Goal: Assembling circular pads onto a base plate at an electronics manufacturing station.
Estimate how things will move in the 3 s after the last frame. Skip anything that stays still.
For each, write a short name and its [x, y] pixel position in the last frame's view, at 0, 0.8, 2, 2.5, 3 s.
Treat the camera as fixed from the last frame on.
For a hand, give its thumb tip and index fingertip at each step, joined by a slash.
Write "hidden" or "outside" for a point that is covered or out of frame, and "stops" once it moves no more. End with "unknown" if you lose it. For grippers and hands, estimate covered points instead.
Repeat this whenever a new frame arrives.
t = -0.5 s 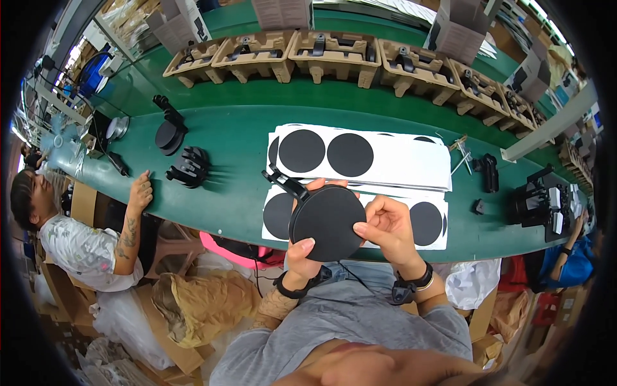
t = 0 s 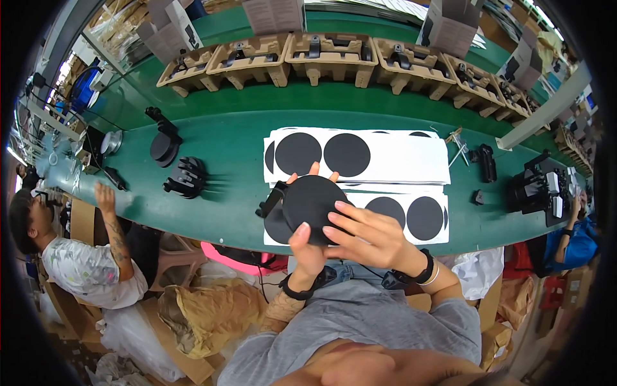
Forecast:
black round base plate with bracket arm: [313, 208] [274, 43] hidden hidden hidden
black circular adhesive pad: [347, 154] [347, 154] [347, 154] [327, 161] [327, 119]
left hand: [306, 223]/[299, 170] [303, 201]/[332, 187] [301, 204]/[278, 176] [303, 195]/[280, 171] [228, 193]/[212, 160]
right hand: [333, 243]/[337, 222] [281, 48]/[288, 41] [333, 161]/[315, 153] [333, 156]/[318, 147] [341, 122]/[347, 113]

